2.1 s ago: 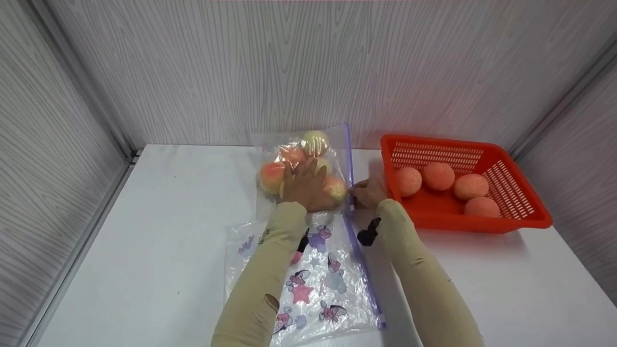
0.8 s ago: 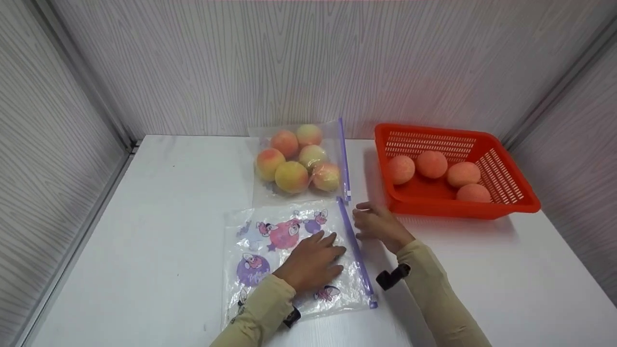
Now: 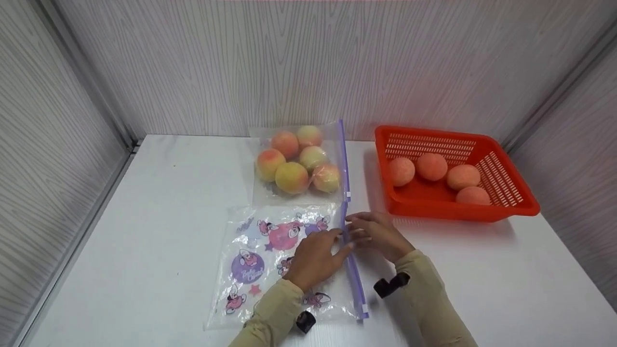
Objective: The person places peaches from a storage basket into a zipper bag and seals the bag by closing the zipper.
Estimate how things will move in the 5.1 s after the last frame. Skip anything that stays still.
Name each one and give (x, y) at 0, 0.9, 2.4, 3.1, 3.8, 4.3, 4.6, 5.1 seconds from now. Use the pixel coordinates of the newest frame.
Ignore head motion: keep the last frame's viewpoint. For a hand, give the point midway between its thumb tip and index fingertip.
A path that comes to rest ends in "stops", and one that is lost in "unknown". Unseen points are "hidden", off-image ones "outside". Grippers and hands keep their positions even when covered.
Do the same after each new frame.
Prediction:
cartoon-printed zipper bag: (287, 263) (289, 257) (287, 258) (297, 250) (290, 253) (300, 249) (300, 251) hidden
left hand: (344, 233) (332, 206) (335, 210) (291, 204) (265, 215) (294, 209) (299, 208) unknown
right hand: (344, 216) (335, 204) (335, 205) (356, 199) (365, 209) (356, 208) (355, 205) unknown

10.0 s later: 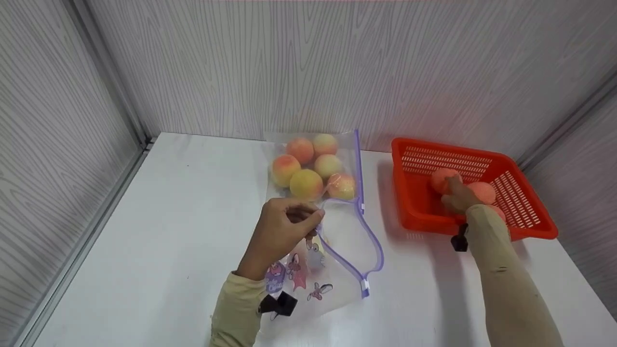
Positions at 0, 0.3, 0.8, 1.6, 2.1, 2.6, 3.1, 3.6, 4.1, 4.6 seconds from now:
peach: (444, 180) (442, 183) (436, 185) (431, 198) (433, 188) (430, 175) (397, 201) (380, 218) (331, 282) (331, 282)
right hand: (440, 182) (442, 180) (432, 185) (422, 194) (426, 181) (426, 166) (392, 190) (375, 211) (373, 214) (477, 150)

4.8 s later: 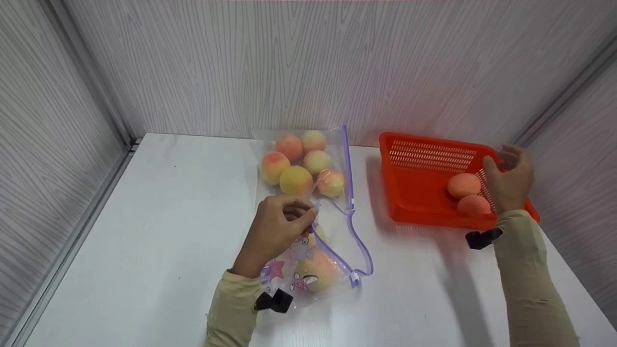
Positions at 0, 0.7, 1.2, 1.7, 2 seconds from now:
peach: (473, 206) (471, 204) (466, 202) (459, 177) (436, 165)
right hand: (488, 147) (460, 203) (458, 194) (462, 164) (436, 157)

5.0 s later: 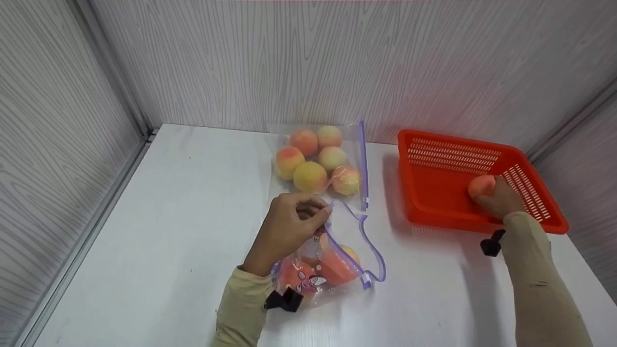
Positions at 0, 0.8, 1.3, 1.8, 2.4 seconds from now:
peach: (482, 188) (479, 193) (469, 199) (472, 185) (477, 165)

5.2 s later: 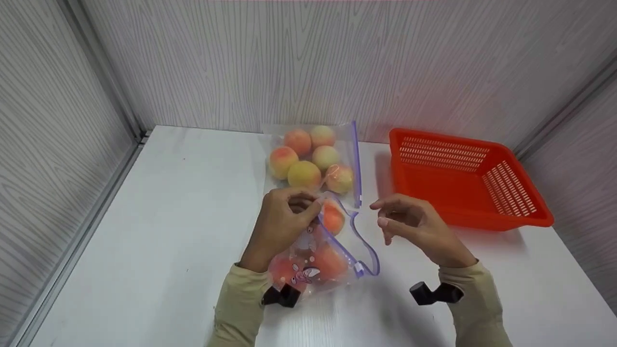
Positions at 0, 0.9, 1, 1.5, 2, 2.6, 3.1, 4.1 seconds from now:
cartoon-printed zipper bag: (314, 249) (314, 244) (311, 241) (309, 237) (313, 237) (323, 226) (335, 227) (333, 221)
peach: (331, 261) (331, 261) (325, 257) (314, 247) hidden hidden hidden hidden
peach: (328, 218) (328, 218) (329, 218) (311, 207) hidden hidden hidden hidden
left hand: (320, 199) (319, 193) (315, 190) (305, 178) (295, 176) (265, 157) (274, 156) (255, 164)
right hand: (371, 213) (343, 256) (343, 249) (349, 219) (364, 190) (388, 181) (405, 181) (422, 175)

